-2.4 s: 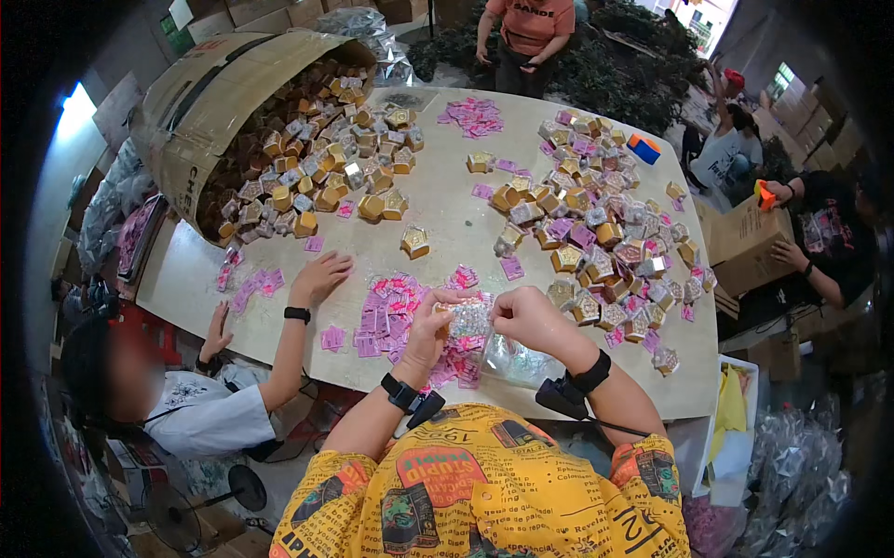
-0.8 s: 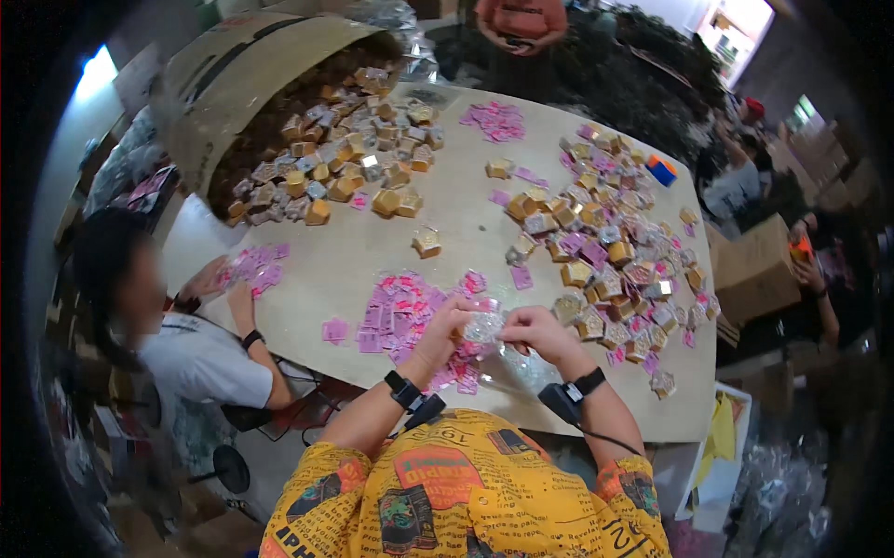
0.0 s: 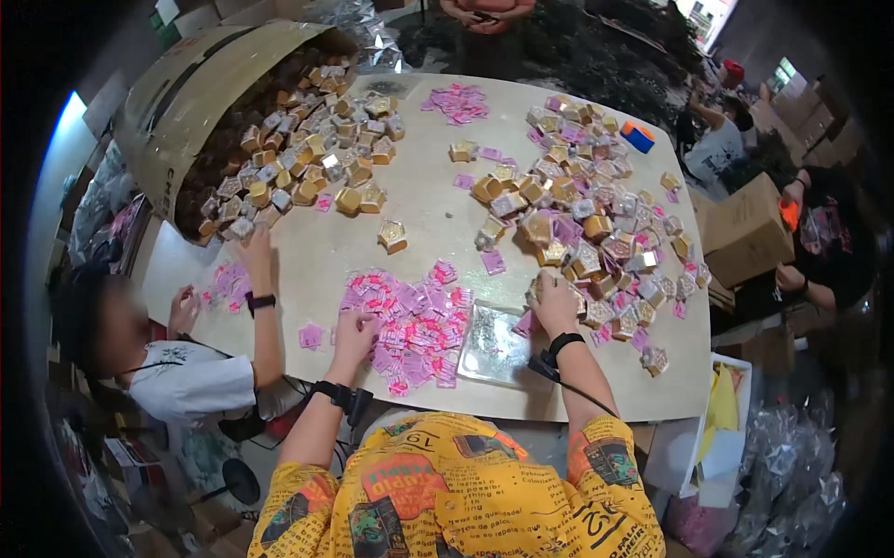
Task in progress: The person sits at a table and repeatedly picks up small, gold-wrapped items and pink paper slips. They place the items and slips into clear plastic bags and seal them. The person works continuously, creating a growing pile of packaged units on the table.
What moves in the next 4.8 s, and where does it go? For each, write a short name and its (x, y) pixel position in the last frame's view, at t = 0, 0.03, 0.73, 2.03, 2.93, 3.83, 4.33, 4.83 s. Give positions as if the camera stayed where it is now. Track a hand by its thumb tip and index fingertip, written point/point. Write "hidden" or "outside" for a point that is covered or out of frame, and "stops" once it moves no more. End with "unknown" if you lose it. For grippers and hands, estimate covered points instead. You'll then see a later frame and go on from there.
gold pentagonal box in clear bag: (539, 290) (542, 291) (513, 271) stops
small clear plastic bag: hidden hidden hidden (501, 347) (506, 332) (465, 315) (464, 318) (450, 316)
pink paper slip: hidden hidden hidden (433, 277) (398, 287) (457, 311) (455, 316) (450, 318)
left hand: (377, 321)/(373, 319) (378, 323)/(374, 321) (372, 337)/(358, 321) (422, 281)/(420, 277) (406, 267)/(407, 269) (453, 302)/(463, 297) (456, 298)/(456, 291) (448, 309)/(448, 300)
right hand: (535, 302)/(548, 274) (536, 302)/(549, 272) (525, 332)/(529, 314) (505, 356)/(503, 346) (515, 329)/(512, 330) (475, 296)/(475, 292) (472, 302)/(475, 303) (463, 304)/(461, 303)

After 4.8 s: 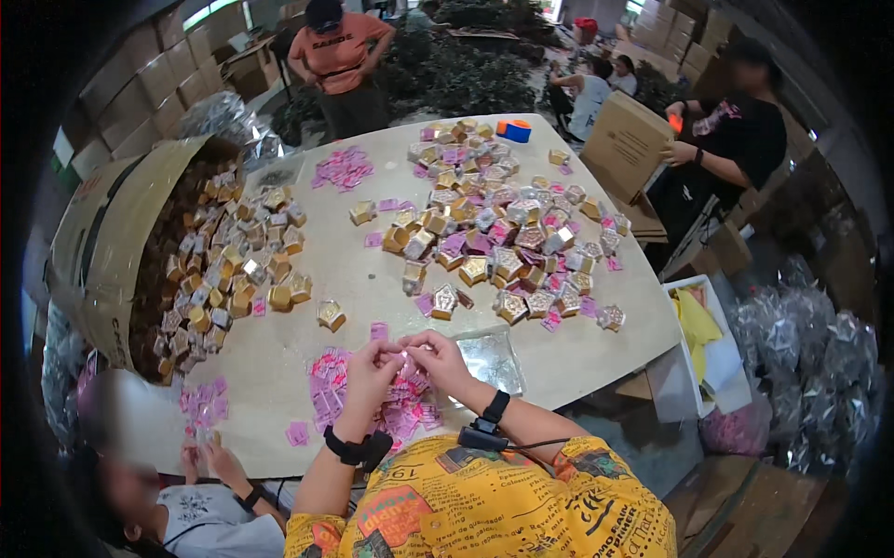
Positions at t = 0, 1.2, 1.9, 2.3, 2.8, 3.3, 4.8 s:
gold pentagonal box: (331, 315) (331, 315) (335, 314) (332, 318) (341, 326) (347, 321) (361, 332)
small clear plastic bag: (405, 365) (395, 366) (408, 346) (410, 354) (414, 358) (417, 363) (421, 367)
pink paper slip: (407, 367) (391, 351) (409, 341) (410, 343) (413, 345) (416, 357) (417, 357)
left hand: (401, 360)/(397, 352) (391, 366)/(396, 374) (349, 325)/(336, 310) (341, 345)/(326, 325) (350, 340)/(333, 330) (356, 331)/(326, 311) (370, 336)/(352, 320)
right hand: (411, 350)/(410, 349) (406, 370)/(403, 364) (420, 358)/(420, 351) (419, 364)/(423, 361) (424, 373)/(427, 367) (426, 378)/(428, 374) (430, 380)/(429, 376)

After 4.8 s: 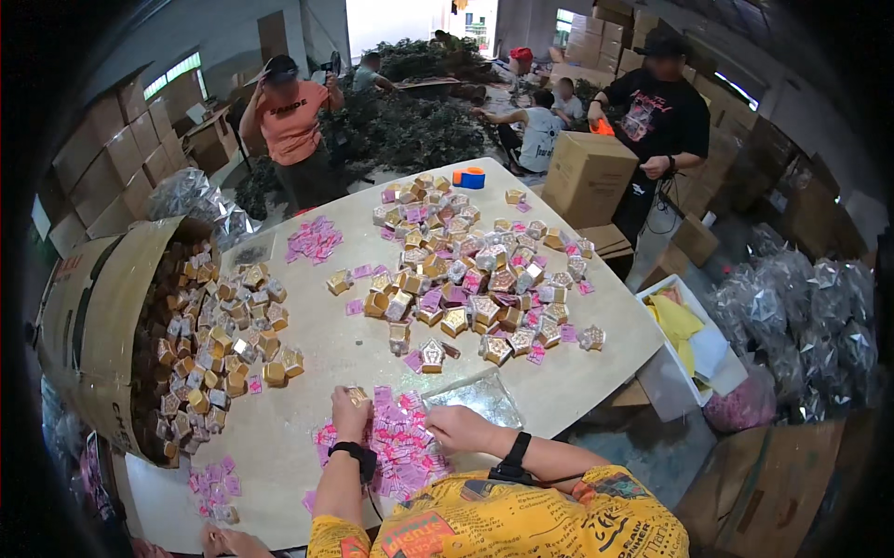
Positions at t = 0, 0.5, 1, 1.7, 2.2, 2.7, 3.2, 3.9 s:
gold pentagonal box: (356, 398) (372, 393) (385, 407) (378, 416) stops
small clear plastic bag: (420, 421) (416, 407) (408, 415) (394, 402) stops
left hand: (366, 400)/(345, 388) (343, 392)/(365, 379) (361, 401)/(386, 389) (362, 402)/(376, 392) (361, 403)/(378, 393) (362, 401)/(376, 394) (367, 400)/(375, 395) (366, 402)/(369, 399)
right hand: (431, 431)/(430, 427) (427, 402)/(426, 399) (421, 401)/(417, 398) (411, 395)/(411, 392) (410, 400)/(408, 396) (415, 401)/(413, 396) (419, 399)/(417, 395) (418, 399)/(422, 405)

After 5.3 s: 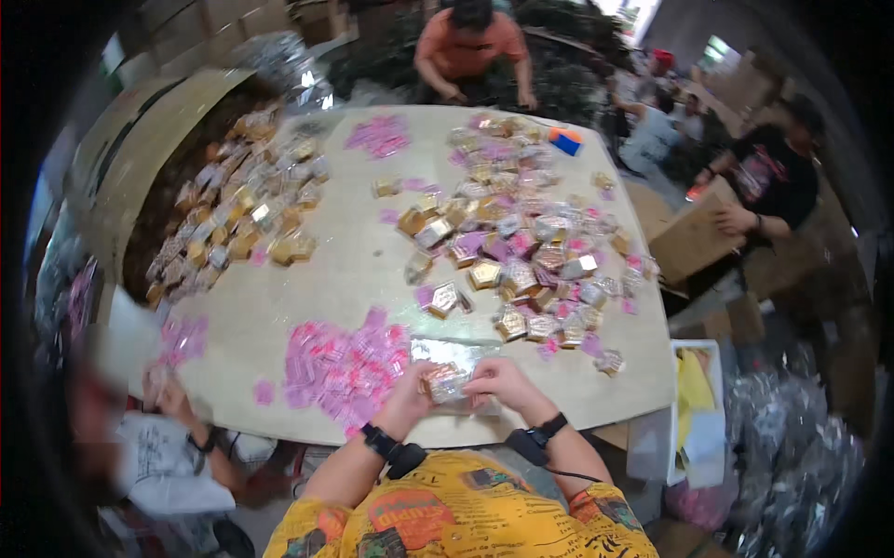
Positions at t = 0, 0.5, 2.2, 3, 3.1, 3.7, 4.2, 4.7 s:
gold pentagonal box: (444, 384) (571, 278) hidden hidden hidden hidden hidden hidden
small clear plastic bag: (453, 384) (573, 280) hidden hidden hidden hidden hidden hidden
small clear plastic bag: hidden hidden (458, 377) (407, 367) (408, 367) (398, 369) (397, 364) (397, 377)
pink paper slip: hidden hidden (333, 360) (392, 343) (393, 344) (384, 351) (387, 348) (398, 364)
left hand: (432, 365)/(449, 365) (414, 389)/(407, 389) (335, 360)/(334, 365) (397, 364)/(393, 365) (402, 366)/(399, 366) (383, 370)/(384, 363) (390, 385)/(391, 373) (388, 382)/(388, 374)
right hand: (468, 387)/(474, 387) (561, 300)/(565, 295) (459, 369)/(460, 368) (419, 358)/(417, 357) (415, 356)/(414, 355) (407, 356)/(403, 351) (405, 362)/(403, 363) (398, 377)/(396, 382)

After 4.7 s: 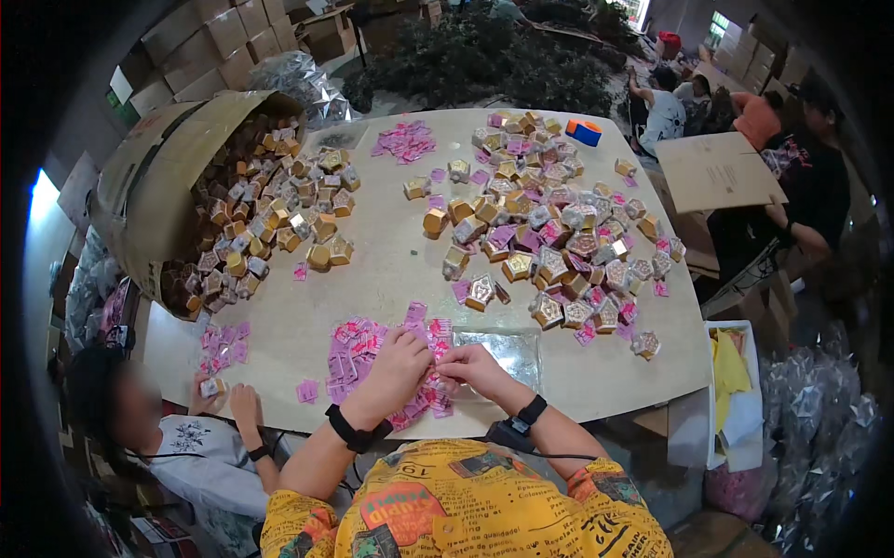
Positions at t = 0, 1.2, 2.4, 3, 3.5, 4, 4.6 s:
gold pentagonal box: (339, 250) (335, 244) (399, 301) (396, 309) (397, 311) stops
small clear plastic bag: (437, 367) (410, 319) (412, 301) (412, 304) (412, 305) stops
pink paper slip: (437, 354) (403, 315) (412, 323) (417, 336) stops
left hand: (428, 372)/(428, 363) (359, 248)/(356, 238) (397, 321)/(393, 286) (392, 331)/(393, 295) (393, 332)/(394, 296) (394, 335)/(396, 300) (392, 337)/(397, 304)
right hand: (438, 367)/(436, 372) (425, 326)/(421, 322) (431, 293)/(430, 290) (432, 311)/(435, 307) (434, 311)/(435, 306) (436, 313)/(433, 309) (433, 318)/(438, 314)

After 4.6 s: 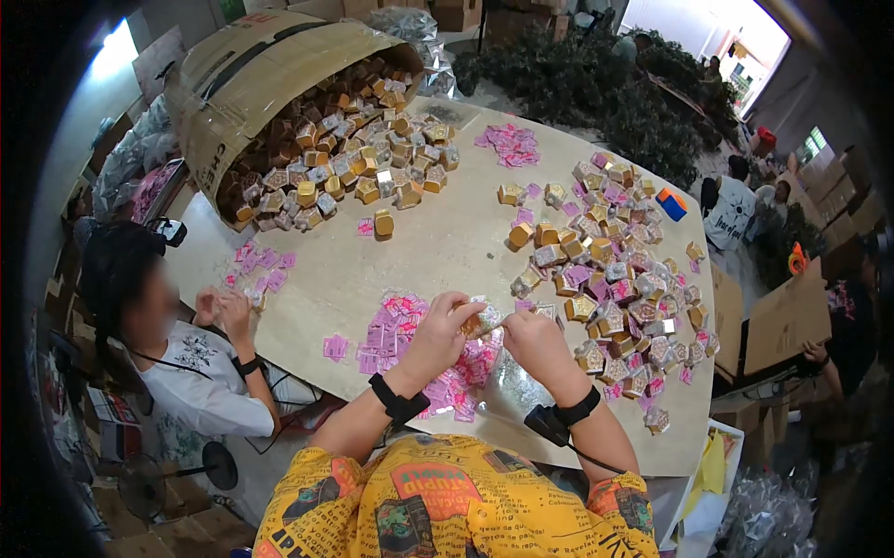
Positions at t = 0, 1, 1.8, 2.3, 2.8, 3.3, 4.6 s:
gold pentagonal box: (479, 321) (482, 350) (491, 365) hidden hidden hidden hidden
small clear plastic bag: (492, 319) (495, 351) (501, 361) hidden hidden hidden hidden
pink paper slip: (486, 346) (484, 375) hidden hidden hidden hidden hidden
pink paper slip: (335, 347) (335, 347) (335, 347) (335, 347) (328, 347) (341, 338) (505, 389)
left hand: (459, 334)/(480, 306) (470, 362)/(489, 335) (475, 377)/(488, 342) (440, 417)/(462, 377) (360, 347)/(353, 331) (347, 347)/(332, 328) (502, 360)/(506, 352)
right hand: (507, 332)/(514, 331) (510, 362)/(506, 362) (512, 360)/(523, 365) (522, 398)/(525, 382) (528, 398)/(529, 396) (532, 392)/(531, 387) (525, 354)/(524, 350)

